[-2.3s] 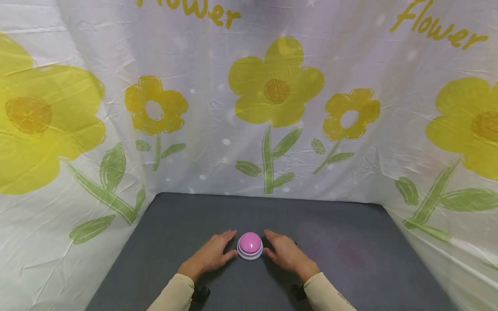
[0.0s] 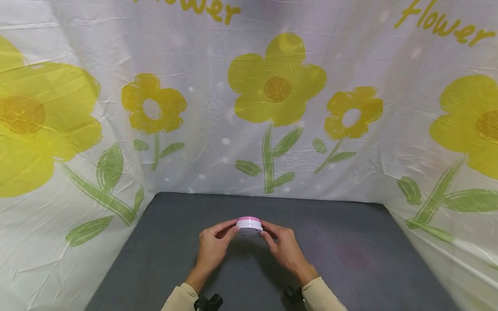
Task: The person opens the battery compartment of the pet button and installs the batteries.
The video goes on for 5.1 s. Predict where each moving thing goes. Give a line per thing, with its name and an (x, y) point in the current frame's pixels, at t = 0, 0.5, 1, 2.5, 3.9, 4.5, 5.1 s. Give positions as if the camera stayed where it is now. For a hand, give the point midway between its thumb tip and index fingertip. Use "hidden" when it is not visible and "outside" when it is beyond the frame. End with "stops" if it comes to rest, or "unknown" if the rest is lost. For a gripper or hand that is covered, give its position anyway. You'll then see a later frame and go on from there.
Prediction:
pink and white pet button: (249, 226) (249, 228) (248, 232) (246, 251) stops
white battery cover: hidden hidden (249, 224) (246, 244) (245, 244) (245, 244) (256, 234)
left hand: (234, 225) (235, 224) (235, 226) (233, 248) stops
right hand: (254, 228) (255, 229) (253, 234) (254, 251) (240, 243) (237, 240) (252, 228)

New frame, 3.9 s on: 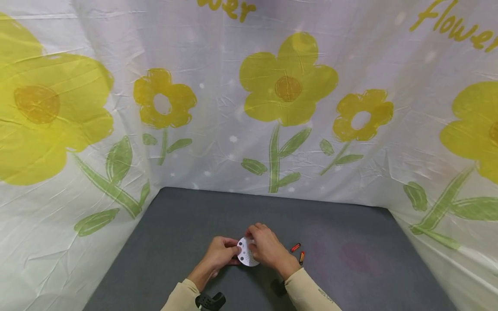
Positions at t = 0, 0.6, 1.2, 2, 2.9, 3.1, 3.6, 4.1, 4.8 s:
white battery cover: (250, 243) (250, 243) (261, 233) (314, 231) (333, 247) (333, 247) hidden hidden (336, 251)
right hand: (245, 241) (242, 238) (257, 227) (309, 226) (329, 242) (329, 242) (312, 233) (296, 239) (287, 247)

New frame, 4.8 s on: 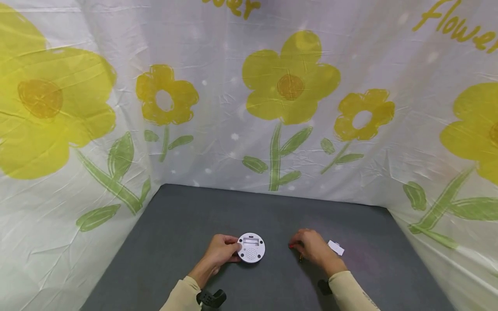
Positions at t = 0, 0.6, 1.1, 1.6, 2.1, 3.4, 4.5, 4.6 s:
red and black battery: (293, 245) (278, 229) (256, 231) (248, 239) stops
right hand: (287, 245) (271, 230) (250, 230) (245, 238) (245, 239) (256, 240) stops

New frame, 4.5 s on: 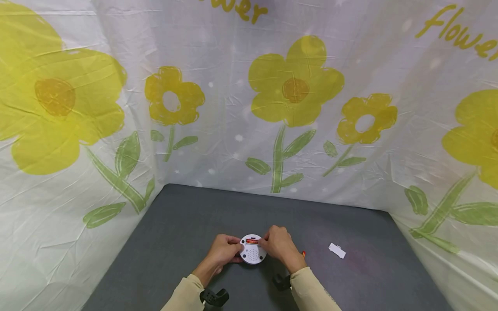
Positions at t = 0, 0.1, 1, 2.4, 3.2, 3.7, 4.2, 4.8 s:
red and black battery: (303, 255) (303, 255) (303, 255) (303, 255) hidden hidden (292, 253) (278, 242)
right hand: (258, 242) (257, 242) (257, 240) (287, 243) (297, 257) (297, 258) (289, 253) (275, 242)

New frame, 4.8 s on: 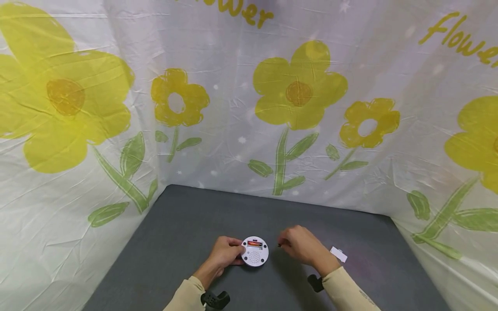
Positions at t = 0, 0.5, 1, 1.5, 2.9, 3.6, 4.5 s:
red and black battery: (280, 244) (269, 240) (256, 240) (250, 242) (251, 245) (251, 245) hidden
right hand: (277, 244) (265, 240) (253, 240) (246, 242) stops

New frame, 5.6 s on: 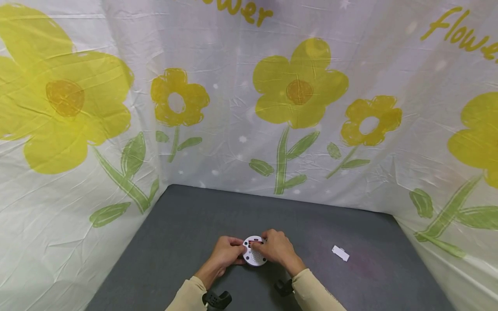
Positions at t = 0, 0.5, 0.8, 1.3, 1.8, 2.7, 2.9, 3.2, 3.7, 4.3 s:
white battery cover: (341, 253) (341, 253) (341, 253) (341, 253) (340, 252) (338, 250) (337, 250) (337, 252) (336, 253) (320, 238)
right hand: (252, 241) (253, 239) (263, 231) (287, 227) (313, 231) (335, 251) (336, 253) (335, 254) (333, 255) (314, 240)

